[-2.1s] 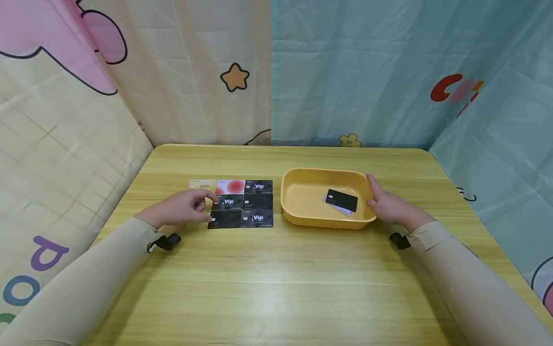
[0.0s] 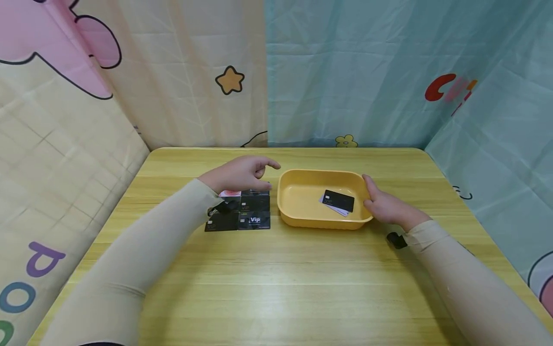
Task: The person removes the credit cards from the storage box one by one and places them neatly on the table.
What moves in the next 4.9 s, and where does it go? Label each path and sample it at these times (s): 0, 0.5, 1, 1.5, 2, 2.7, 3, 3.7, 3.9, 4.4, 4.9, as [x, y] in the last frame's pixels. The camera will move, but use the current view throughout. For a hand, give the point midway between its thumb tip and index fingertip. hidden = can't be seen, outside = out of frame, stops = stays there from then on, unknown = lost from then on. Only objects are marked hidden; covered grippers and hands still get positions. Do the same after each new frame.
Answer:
left hand: [275, 179] [295, 174] [315, 175] [327, 178] [334, 184] [327, 195] stops

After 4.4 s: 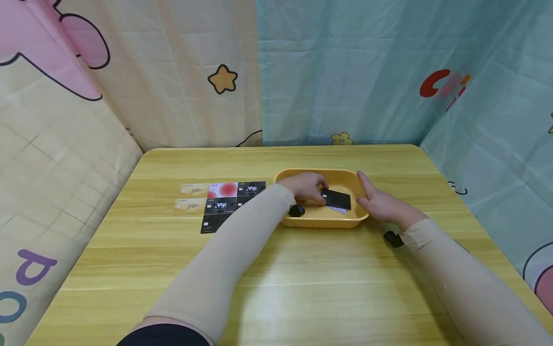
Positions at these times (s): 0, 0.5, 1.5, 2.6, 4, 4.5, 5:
black credit card: [336, 199] [336, 199] [338, 197] [337, 195] [337, 184] [319, 173] [261, 172]
left hand: [326, 197] [326, 196] [327, 194] [328, 190] [327, 179] [306, 168] [248, 170]

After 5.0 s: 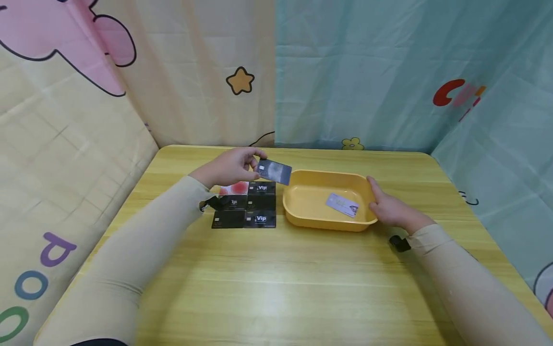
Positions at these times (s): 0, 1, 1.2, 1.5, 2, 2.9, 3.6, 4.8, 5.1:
black credit card: [274, 171] [195, 211] [196, 213] [197, 216] stops
left hand: [261, 168] [180, 210] [181, 213] [181, 216] [183, 218] [183, 221] [183, 222] [184, 221] [187, 210]

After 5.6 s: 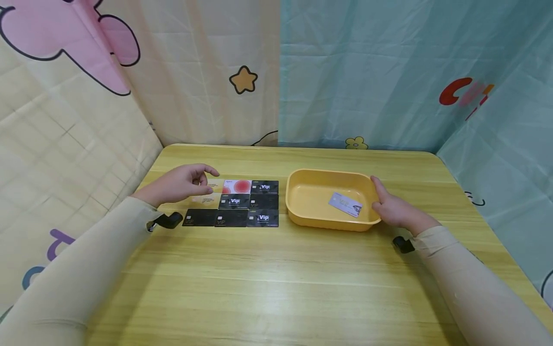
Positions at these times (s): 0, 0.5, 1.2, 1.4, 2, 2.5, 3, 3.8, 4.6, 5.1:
left hand: [213, 185] [266, 175] [334, 174] [342, 177] [351, 194] [349, 201] [346, 206] stops

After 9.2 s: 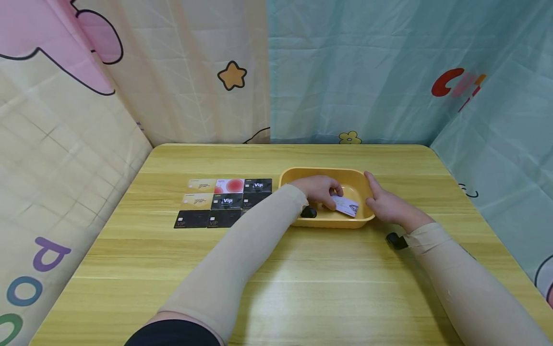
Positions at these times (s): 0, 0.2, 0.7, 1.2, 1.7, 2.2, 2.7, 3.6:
left hand: [338, 204] [338, 205] [339, 205] [339, 204] [341, 202] [340, 201] [340, 201] [341, 192]

